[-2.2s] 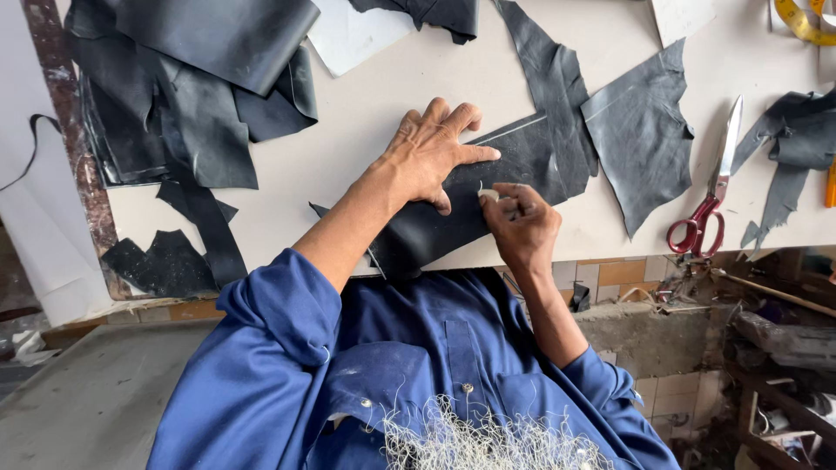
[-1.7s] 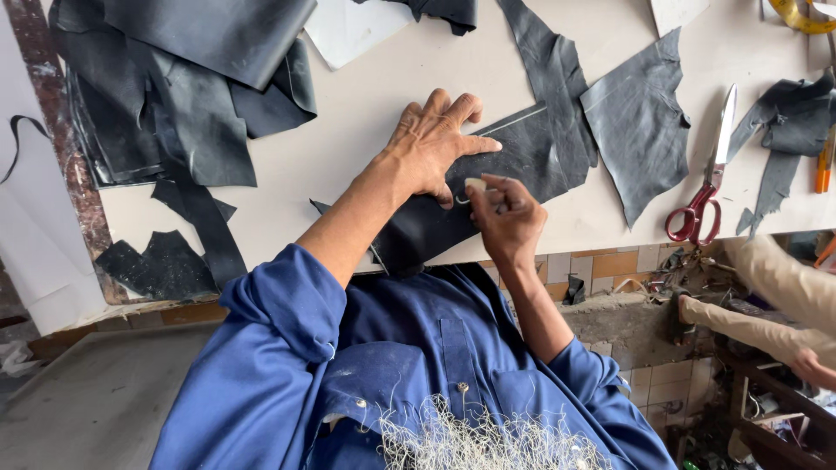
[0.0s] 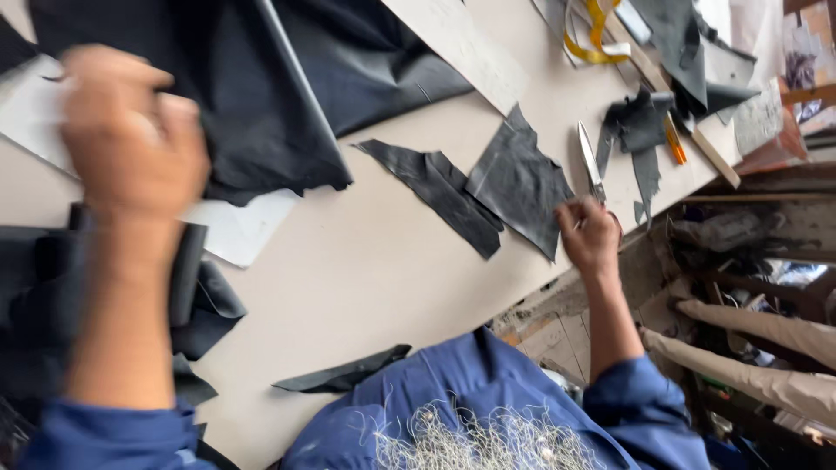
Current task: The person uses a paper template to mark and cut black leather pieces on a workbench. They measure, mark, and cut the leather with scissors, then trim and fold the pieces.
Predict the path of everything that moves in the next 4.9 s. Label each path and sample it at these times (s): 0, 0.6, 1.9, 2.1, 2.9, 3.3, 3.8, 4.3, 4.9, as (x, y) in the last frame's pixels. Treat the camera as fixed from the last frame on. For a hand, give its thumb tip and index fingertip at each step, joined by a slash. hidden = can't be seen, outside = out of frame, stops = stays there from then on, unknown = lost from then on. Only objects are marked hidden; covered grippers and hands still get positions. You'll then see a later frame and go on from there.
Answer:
red-handled scissors: (596, 183) (596, 183) (596, 183) (596, 183) (569, 288) (548, 283) (532, 340) (478, 329) (470, 326)
wide chalk-lined black leather piece: (520, 180) (527, 198) (359, 294) (377, 289) (380, 290) (389, 279) (389, 279) (385, 279) (378, 277)
long tapered black leather scrap: (438, 189) (438, 189) (454, 170) (481, 181) stops
pointed black leather strip: (346, 373) (346, 373) (346, 373) (346, 373) (346, 373) (346, 374) (250, 369) stops
left hand: (211, 111)/(211, 108) (497, 171)/(487, 164) (484, 313)/(421, 259) (405, 309)/(339, 270) (381, 312)/(327, 279) (354, 370)/(330, 351) (331, 342)/(322, 333) (436, 299)/(432, 293) (434, 297)/(433, 295)
right hand: (560, 212)/(565, 213) (538, 221)/(557, 214) (474, 238)/(464, 223) (541, 240)/(543, 231) (571, 320)/(571, 323) (538, 305)/(543, 312) (567, 338)/(545, 361) (477, 359)/(489, 361) (468, 354)/(481, 358)

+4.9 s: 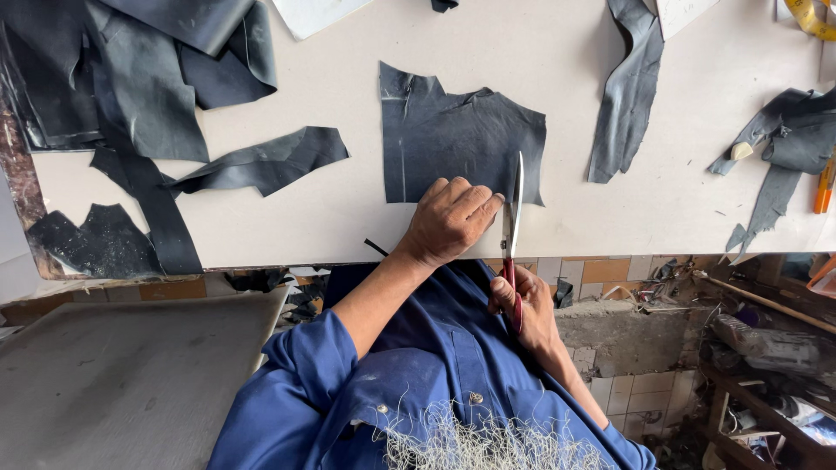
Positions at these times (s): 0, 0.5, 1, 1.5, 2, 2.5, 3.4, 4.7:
red-handled scissors: (508, 253) (507, 244) (520, 312) (511, 273) (511, 274) (502, 263) (505, 251) (626, 146)
wide chalk-lined black leather piece: (457, 144) (454, 142) (442, 173) (441, 176) (443, 177) (442, 177) (434, 198) (369, 127)
left hand: (496, 201)/(497, 198) (491, 201)/(490, 203) (447, 243)/(441, 251) (448, 244)/(447, 231) (450, 246)/(448, 231) (447, 246)/(446, 230) (421, 256)/(430, 231) (416, 194)/(423, 175)
right hand: (493, 279)/(496, 292) (493, 263)/(494, 282) (536, 341)/(532, 348) (519, 301)/(523, 308) (511, 309)/(520, 318) (499, 296)/(510, 305) (509, 278)/(529, 291) (441, 251)/(450, 161)

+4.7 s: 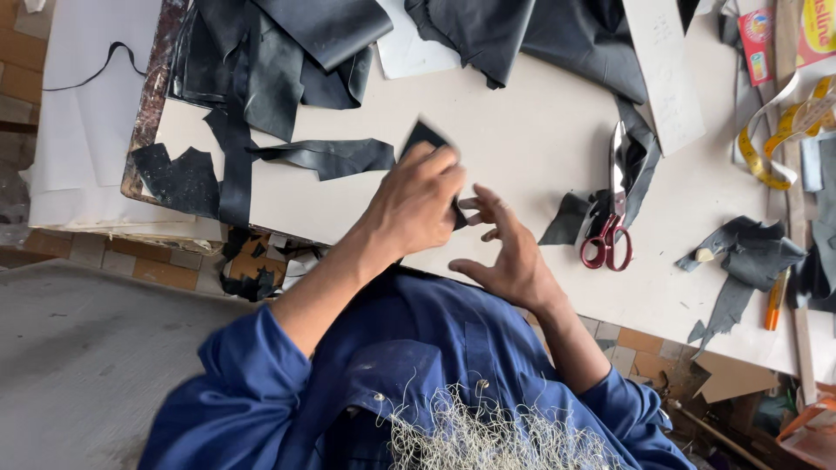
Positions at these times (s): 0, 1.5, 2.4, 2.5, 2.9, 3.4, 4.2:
wide chalk-lined black leather piece: (428, 146) (515, 211) (522, 200) (521, 200) (521, 201) (506, 194) (503, 197)
left hand: (448, 213)/(458, 198) (486, 231)/(491, 199) (503, 187)/(490, 188) (502, 187)/(490, 189) (503, 188)/(489, 187) (520, 255)/(540, 210) (480, 224)/(508, 198)
right hand: (458, 268)/(484, 191) (525, 233)/(534, 231) (537, 210)/(555, 214) (535, 209)/(556, 215) (529, 208)/(556, 210) (531, 221)/(527, 214) (521, 246)/(506, 223)

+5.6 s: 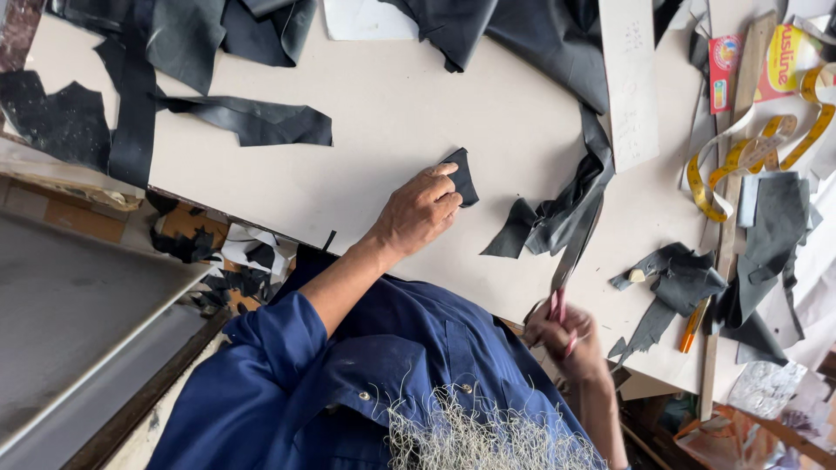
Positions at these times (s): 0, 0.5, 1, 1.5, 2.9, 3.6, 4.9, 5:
red-handled scissors: (559, 290) (504, 268) (503, 265) (499, 247) (550, 240) (551, 237) (497, 253) (497, 256)
wide chalk-lined black leather piece: (457, 179) (466, 184) (466, 186) (469, 188) (476, 178) (476, 178) (451, 174) (451, 176)
left hand: (454, 206)/(453, 205) (458, 218)/(463, 210) (457, 215)/(461, 211) (457, 223)/(463, 214) (471, 190)/(462, 133) (469, 184)/(475, 164) (464, 203)/(463, 202) (464, 203)/(463, 202)
right hand: (539, 318)/(535, 326) (493, 293)/(506, 304) (490, 285)/(501, 302) (481, 267)/(493, 282) (530, 255)/(552, 284) (524, 253)/(541, 280) (482, 280)/(498, 301) (482, 279)/(498, 301)

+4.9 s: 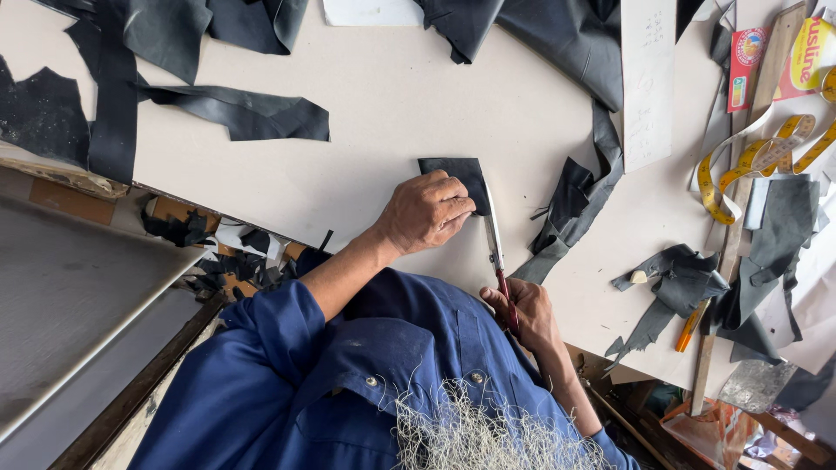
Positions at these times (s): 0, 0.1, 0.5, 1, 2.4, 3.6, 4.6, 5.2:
red-handled scissors: (498, 261) (497, 264) (493, 249) (591, 264) (631, 238) stops
wide chalk-lined black leather piece: (457, 183) (458, 185) (460, 184) (470, 187) (507, 267) (708, 277) stops
long tapered black leather scrap: (596, 193) (596, 193) (596, 193) (596, 193) (596, 193) (470, 197) (463, 190) (511, 192)
jagged black leather offcut: (564, 202) (564, 202) (564, 202) (564, 202) (564, 202) (420, 213) (394, 81) (394, 81)
left hand: (469, 213)/(469, 211) (469, 212)/(468, 211) (468, 214)/(467, 213) (467, 197)/(476, 166) (590, 261)/(589, 253) (390, 209)/(407, 183) (468, 134)/(452, 131) (493, 157)/(470, 161)
right hand: (484, 291)/(498, 312) (484, 290)/(498, 311) (477, 270)/(494, 295) (559, 278)/(558, 286) (562, 276)/(567, 255) (465, 269)/(460, 251) (499, 242)/(521, 235) (587, 211)/(583, 218)

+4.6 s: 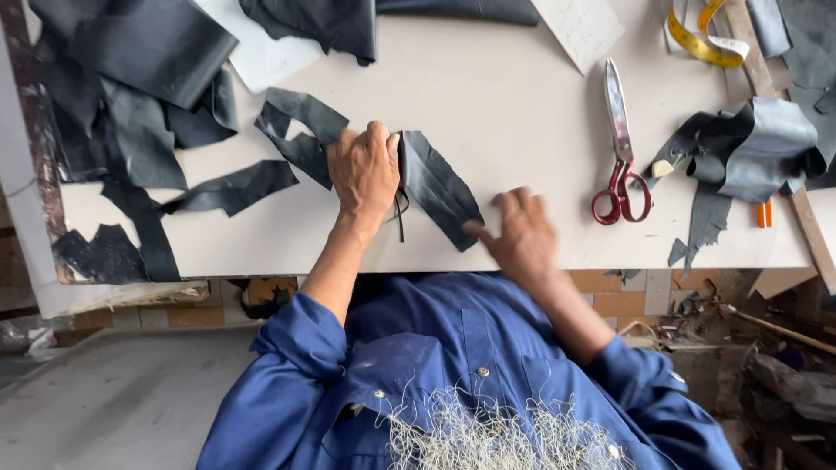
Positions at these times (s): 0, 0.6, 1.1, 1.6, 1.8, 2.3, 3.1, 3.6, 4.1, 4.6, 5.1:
wide chalk-lined black leather piece: (764, 146) (764, 146) (764, 146) (764, 146) (764, 146) (764, 146) (764, 146) (764, 146) (764, 146) (763, 166) (710, 213)
long tapered black leather scrap: (438, 187) (483, 168) (486, 139) (475, 141) (465, 144) (499, 117) (490, 137) hidden hidden hidden hidden
jagged black leather offcut: (300, 128) (300, 128) (300, 128) (300, 128) (300, 128) (360, 190) (437, 150) hidden hidden hidden hidden
speckled black leather scrap: (99, 256) (99, 256) (99, 256) (99, 256) (99, 256) (99, 256) (173, 216) (268, 179) hidden hidden hidden
straight black leather strip: (150, 235) (150, 235) (150, 235) (150, 235) (150, 235) (150, 235) (191, 193) hidden hidden hidden hidden
left hand: (401, 139)/(386, 144) (422, 152)/(409, 164) (419, 149)/(406, 148) (405, 140)/(389, 157) (396, 151)/(392, 154) (376, 224)/(370, 198) (212, 215)/(200, 194) (265, 205)/(263, 180) (207, 166)/(168, 131) (408, 283)/(419, 251) (742, 215)/(718, 80)
right hand: (480, 224)/(499, 208) (556, 156)/(558, 164) (592, 157)/(597, 138) (473, 188)/(504, 129) (484, 183)/(531, 119) (417, 180)/(421, 122) (471, 146)/(472, 124) (345, 212)/(335, 191) (404, 261)/(391, 251) (797, 162)/outside (737, 169)/(734, 150)

